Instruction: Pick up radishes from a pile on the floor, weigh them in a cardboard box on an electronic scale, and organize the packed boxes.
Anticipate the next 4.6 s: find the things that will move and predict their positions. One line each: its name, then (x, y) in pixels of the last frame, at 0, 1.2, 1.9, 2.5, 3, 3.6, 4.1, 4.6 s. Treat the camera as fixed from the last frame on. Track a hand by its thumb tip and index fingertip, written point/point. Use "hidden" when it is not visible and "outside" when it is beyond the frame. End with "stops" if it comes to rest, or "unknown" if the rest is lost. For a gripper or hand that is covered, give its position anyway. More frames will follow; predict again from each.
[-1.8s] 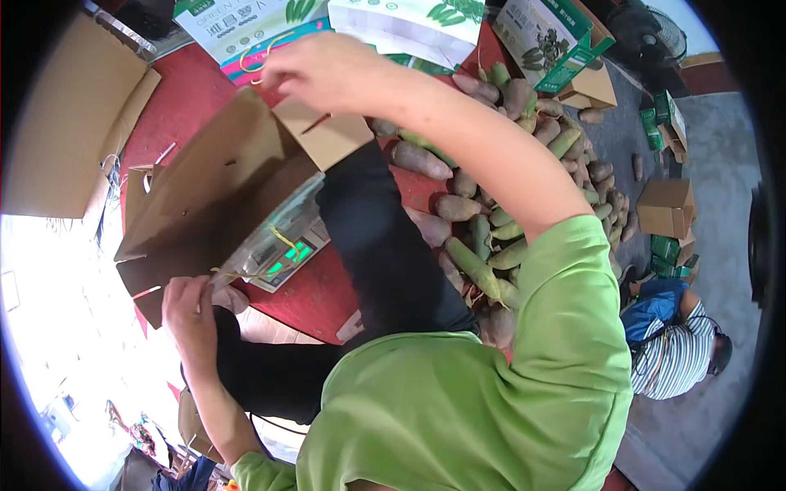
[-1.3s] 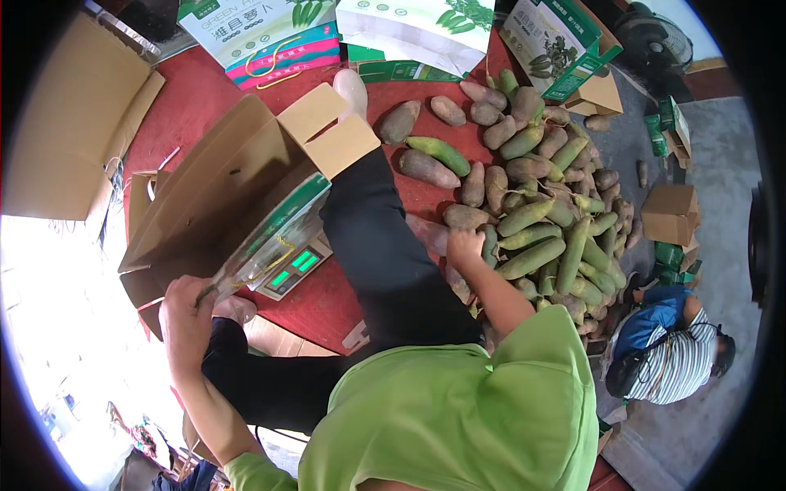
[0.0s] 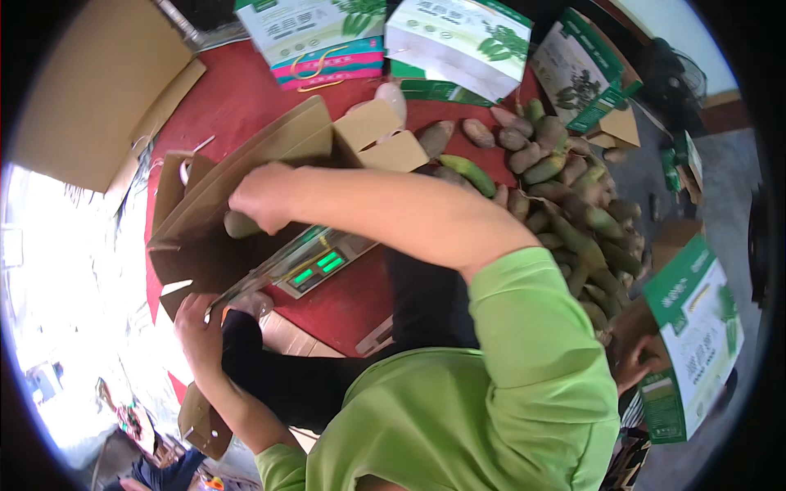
cardboard gift box with brown flaps: (264, 203) (277, 213) (279, 203) (281, 203) (276, 199) (271, 185) (271, 201) (275, 200)
green radish: (243, 223) hidden hidden (316, 217) stops
green radish: hidden (540, 209) (483, 205) (476, 201) (492, 130) (220, 248) hidden hidden
right hand: (276, 227)/(250, 211) (540, 231)/(562, 218) (496, 217)/(516, 212) (461, 202)/(482, 206) (479, 143)/(496, 121) (251, 242)/(241, 229) (440, 144)/(442, 130) (566, 279)/(570, 283)

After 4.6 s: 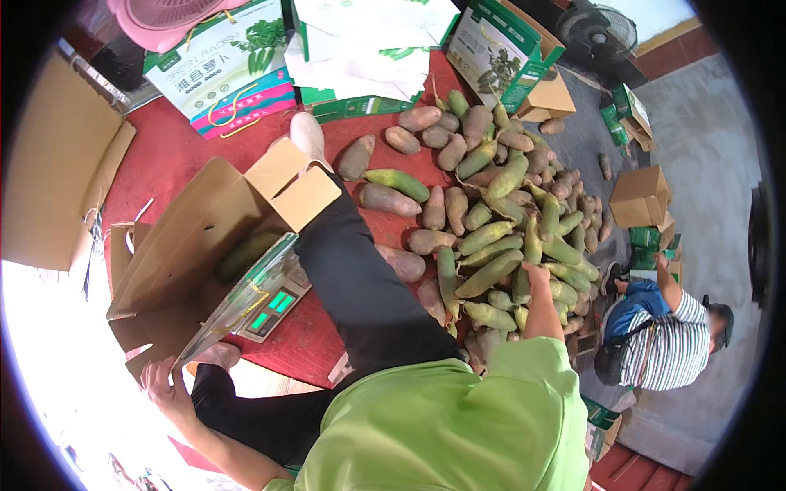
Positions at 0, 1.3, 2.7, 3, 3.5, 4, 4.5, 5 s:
cardboard gift box with brown flaps: (209, 258) (204, 268) (209, 262) (209, 259) (206, 281) (208, 266) stops
green radish: (489, 274) (194, 286) (242, 257) stops
green radish: hidden (405, 200) (427, 195) (403, 151) (164, 270) (222, 296) stops
right hand: (524, 262)/(531, 265) (224, 266)/(215, 249) (420, 195)/(421, 202) (404, 188)/(402, 177) (228, 284)/(212, 245) (352, 188)/(350, 170) (404, 244)/(404, 237) (487, 228)/(484, 219)

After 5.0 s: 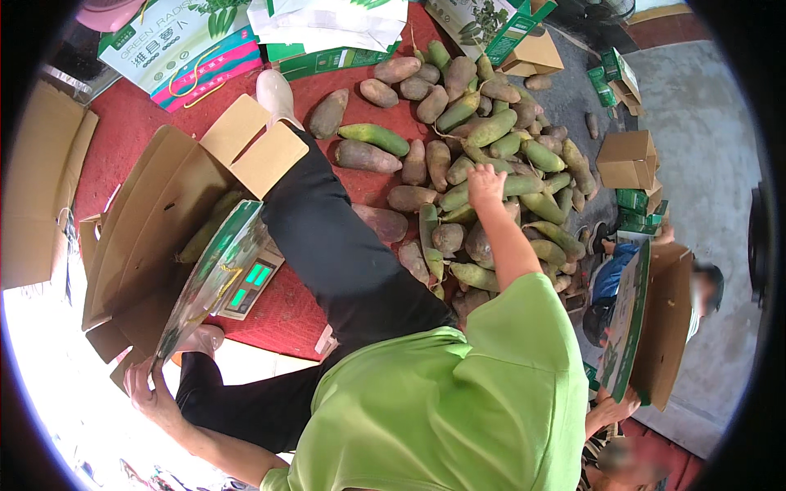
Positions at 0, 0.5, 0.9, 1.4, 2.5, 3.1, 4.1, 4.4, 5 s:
cardboard gift box with brown flaps: (182, 243) (174, 247) (169, 248) (172, 260) (176, 250) (168, 256) (182, 250) (186, 244) (186, 239)
green radish: (516, 185) (479, 157) (448, 85) (160, 211) (185, 250) stops
green radish: hidden hidden hidden hidden hidden (465, 172) (220, 219) stops
right hand: (476, 186)/(472, 176) (500, 172)/(500, 157) (517, 87)/(526, 67) (173, 176)/(161, 121) (456, 204)/(449, 195) (468, 186)/(464, 166) (343, 121)/(342, 103) (434, 183)/(436, 175) (485, 148)/(473, 129)

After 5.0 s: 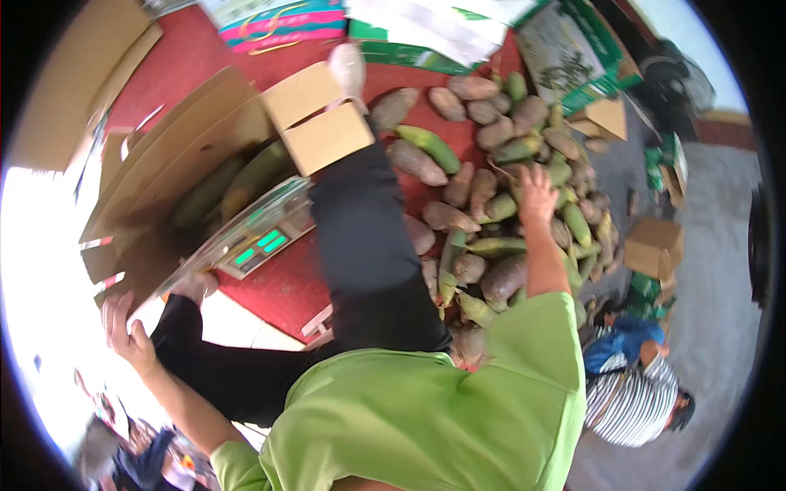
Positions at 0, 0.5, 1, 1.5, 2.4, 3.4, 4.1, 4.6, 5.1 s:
cardboard gift box with brown flaps: (215, 182) (201, 189) (194, 194) (193, 197) (197, 200) (208, 184) (204, 184) (206, 185) (196, 191)
green radish: (553, 176) (524, 172) (546, 166) (435, 52) (212, 197) stops
green radish: (532, 209) (532, 209) (532, 209) (532, 209) (532, 209) (532, 209) (532, 209) (546, 199) (539, 199)
left hand: (132, 313)/(127, 295) (141, 307)/(127, 293) (146, 306)/(130, 293) (160, 300)/(138, 292) (154, 296)/(135, 294) (136, 296)/(130, 290) (117, 305)/(116, 285) (129, 309)/(123, 293) (128, 306)/(123, 291)
right hand: (532, 192)/(526, 170) (532, 185)/(528, 177) (560, 164)/(573, 163) (547, 76)/(542, 53) (469, 179)/(470, 169) (479, 234)/(486, 225) (538, 226)/(552, 221) (543, 190)/(549, 203) (554, 206)/(545, 208)

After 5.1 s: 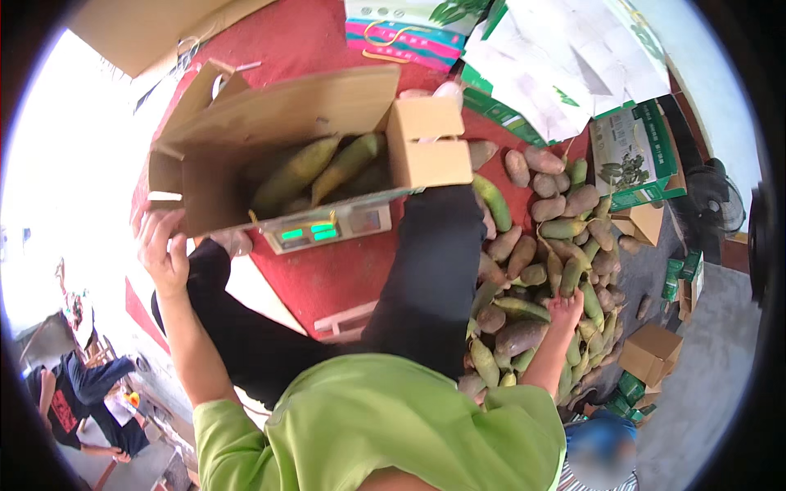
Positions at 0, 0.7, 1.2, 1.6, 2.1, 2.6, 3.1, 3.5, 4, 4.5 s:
cardboard gift box with brown flaps: (301, 153) (295, 159) (286, 159) (298, 152) (290, 158) (286, 157) (285, 154) (283, 156) (234, 143) (90, 253)
green radish: (570, 277) (556, 152) (276, 198) stops
left hand: (183, 225)/(181, 209) (152, 214)/(159, 201) (121, 201)/(147, 183) (162, 184)/(181, 179) (195, 187)/(204, 187) (167, 164)/(189, 172) (183, 167)/(175, 178) (180, 170)/(174, 188) (154, 181)/(153, 194) (70, 310)/(79, 319)
right hand: (579, 288)/(570, 288) (608, 233)/(589, 183) (393, 111)/(392, 96) (473, 140)/(470, 136) (420, 134)/(415, 142) (419, 112)/(426, 102) (415, 109)/(446, 118) (419, 110)/(450, 119) (377, 60)/(416, 53) (109, 114)/(136, 79)

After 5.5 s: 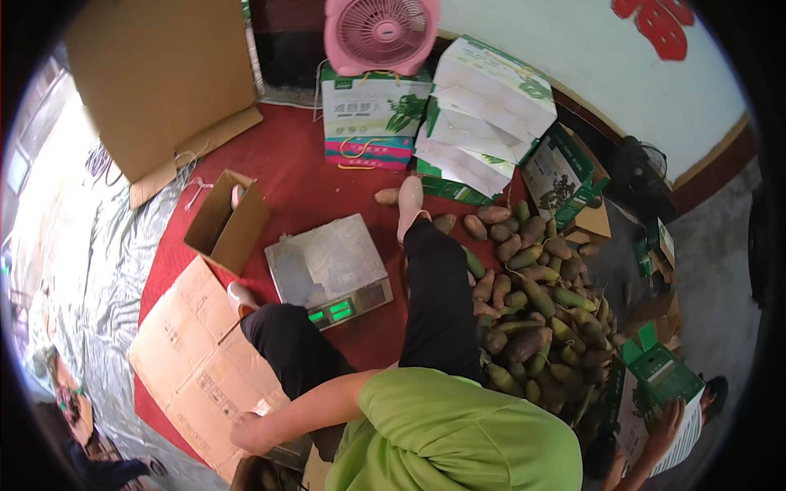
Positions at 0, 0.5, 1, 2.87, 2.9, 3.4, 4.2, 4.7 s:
green and white gift box: (494, 88) (494, 88) (492, 86) (529, 110) (522, 110) (309, 192) (327, 236) (332, 239)
left hand: outside (186, 438)/(184, 441) (251, 287)/(248, 285) (288, 273)/(286, 272) (285, 268)/(284, 267) (201, 257)/(209, 239) (198, 271)/(205, 259) (266, 287)/(264, 277)
right hand: (249, 451)/(250, 436) (341, 193)/(343, 194) (541, 123)/(556, 131) (572, 156)/(580, 142) (569, 159)/(578, 144) (414, 196)/(407, 184) (443, 212)/(435, 203) (490, 342)/(491, 326)

